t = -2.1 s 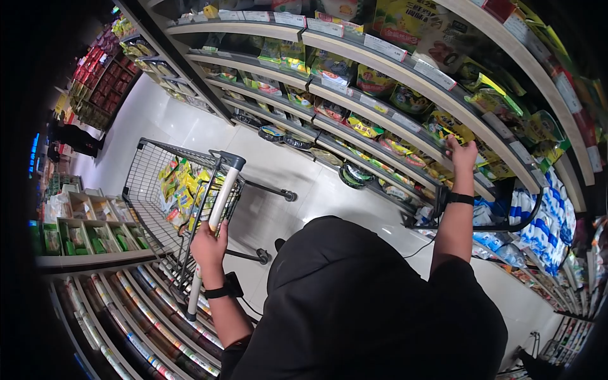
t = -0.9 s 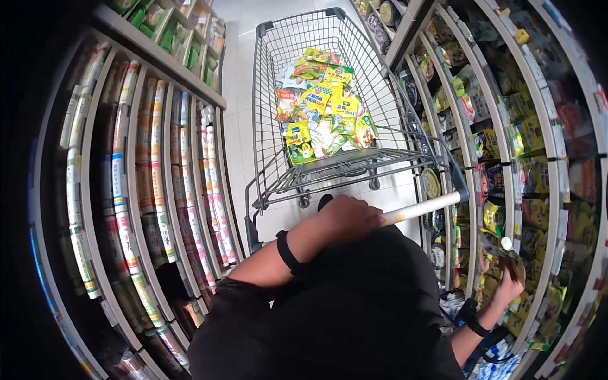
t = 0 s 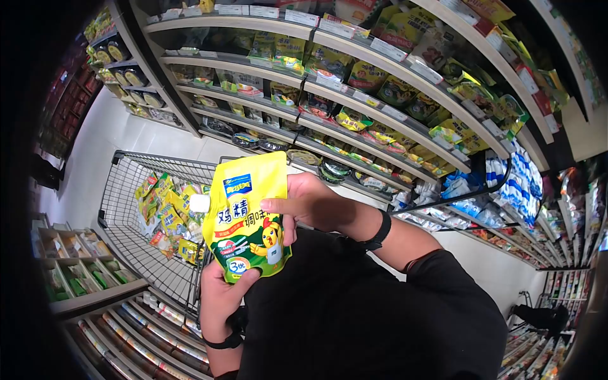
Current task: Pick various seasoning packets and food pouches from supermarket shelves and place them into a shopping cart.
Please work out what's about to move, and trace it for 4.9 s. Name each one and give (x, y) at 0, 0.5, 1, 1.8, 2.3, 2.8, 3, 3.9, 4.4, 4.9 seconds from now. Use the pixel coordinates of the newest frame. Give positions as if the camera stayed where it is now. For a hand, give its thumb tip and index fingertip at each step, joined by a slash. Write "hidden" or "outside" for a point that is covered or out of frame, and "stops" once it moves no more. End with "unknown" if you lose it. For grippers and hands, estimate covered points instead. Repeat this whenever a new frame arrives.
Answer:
wire shopping cart: (163, 220) (163, 220) (163, 220) (192, 212) (201, 206) (200, 207) (196, 206) (190, 211) (190, 206) (188, 205)
yellow spouted pouch with blue logo and cartoon chicken: (247, 217) (243, 207) (265, 205) (433, 122) (424, 112) stops
yellow spouted pouch with green logo: (447, 135) (447, 135) (447, 135) (447, 135) (447, 135) (447, 135) (447, 135) (447, 135) (454, 131) (467, 139)
left hand: (253, 272)/(247, 252) (248, 257)/(248, 245) (267, 252)/(270, 244) (282, 232)/(264, 206) (305, 223)/(287, 200) (303, 226)/(287, 205) (300, 228)/(283, 208) (291, 229)/(277, 208) (299, 224)/(287, 204) (305, 222)/(293, 202)
right hand: (264, 202)/(258, 207) (274, 223)/(269, 218) (290, 233)/(284, 226) (433, 133)/(437, 124) (429, 120)/(429, 120) (441, 115)/(446, 116) (440, 120)/(452, 119) (445, 140)/(452, 139) (464, 135)/(468, 135) (464, 143)/(465, 138)

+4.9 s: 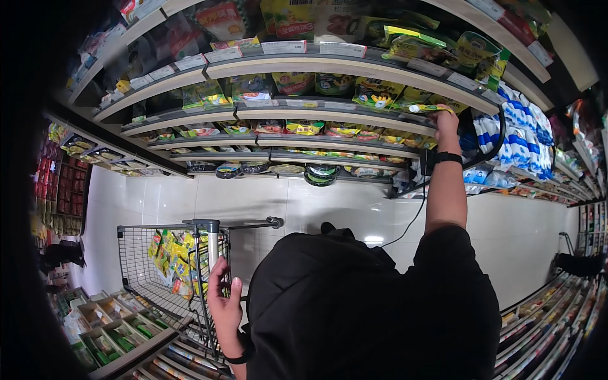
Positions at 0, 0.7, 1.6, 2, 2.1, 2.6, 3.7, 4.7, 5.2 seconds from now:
wire shopping cart: (173, 268) (175, 264) (170, 280) (170, 280) (170, 280) (168, 300) (170, 277) (171, 264) (171, 264)
yellow spouted pouch with green logo: (432, 108) (387, 141) (216, 259) (204, 264) (195, 270) (161, 292) hidden hidden hidden
yellow spouted pouch with white logo: (450, 104) (450, 104) (450, 104) hidden hidden hidden hidden (453, 109) (471, 121)
left hand: (238, 279)/(225, 263) (238, 279)/(224, 261) (217, 295)/(215, 283) (197, 291)/(205, 278) (195, 296)/(205, 284) (204, 328)/(207, 327) (219, 303)/(219, 300) (272, 245)/(272, 243) (268, 249)/(269, 247)
right hand: (436, 111)/(436, 104) (413, 132)/(413, 129) (224, 271)/(222, 261) (225, 278)/(226, 274) (213, 271)/(214, 270) (162, 283)/(167, 278) (298, 150)/(298, 142) (454, 112)/(456, 111) (465, 124)/(467, 123)

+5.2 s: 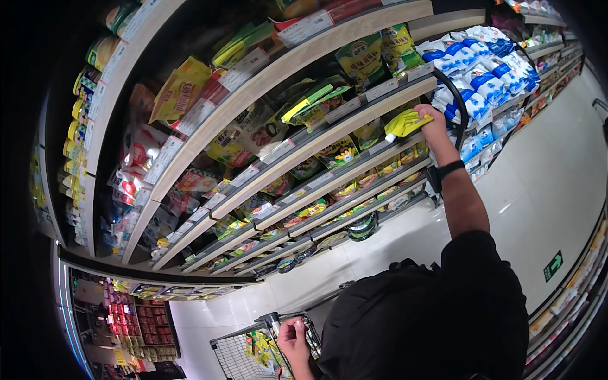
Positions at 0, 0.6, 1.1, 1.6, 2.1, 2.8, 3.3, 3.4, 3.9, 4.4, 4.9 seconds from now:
wire shopping cart: (257, 351) (257, 351) (257, 351) outside outside (264, 364) (289, 364) (298, 367) (350, 379) (401, 361) (456, 325)
yellow spouted pouch with white logo: (407, 123) (277, 349) outside outside outside hidden hidden hidden hidden hidden hidden
left hand: (298, 321)/(300, 320) (295, 352)/(272, 337) outside outside outside (307, 378)/(294, 376) (328, 375)/outside (341, 373)/outside (432, 366)/outside (494, 342)/(487, 355) (541, 301)/(534, 313)
right hand: (418, 119)/(418, 118) (283, 333)/(277, 332) outside outside/(252, 374) (233, 369)/(236, 366) (353, 299)/(353, 297) (444, 249)/(452, 247) (464, 242)/(468, 242) (481, 257)/(477, 246) (483, 299)/(477, 302) (525, 246)/(522, 249)

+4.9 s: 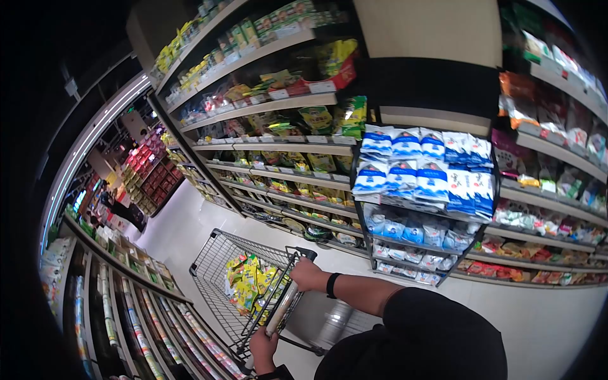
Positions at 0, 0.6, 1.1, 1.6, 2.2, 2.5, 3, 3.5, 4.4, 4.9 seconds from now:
wire shopping cart: (249, 283) (283, 315) (300, 317) (300, 315) (300, 317) (298, 316) (295, 316) (295, 315) stops
blue and white salt bag: (431, 181) (431, 181) (431, 181) (431, 181) (432, 179) (430, 179) (432, 180) (422, 209) (354, 357) (360, 357)
left hand: (278, 333)/(268, 333) outside outside outside outside outside outside outside (330, 362)/(337, 344) (345, 368)/(343, 355)
right hand: (303, 284)/(300, 282) (371, 324)/(368, 318) (422, 279)/(416, 260) (430, 204)/(428, 168) (426, 198)/(423, 171) (426, 195)/(423, 169) (434, 185)/(427, 171) (439, 212)/(431, 202) (399, 374)/(361, 355) (379, 367)/(353, 358)

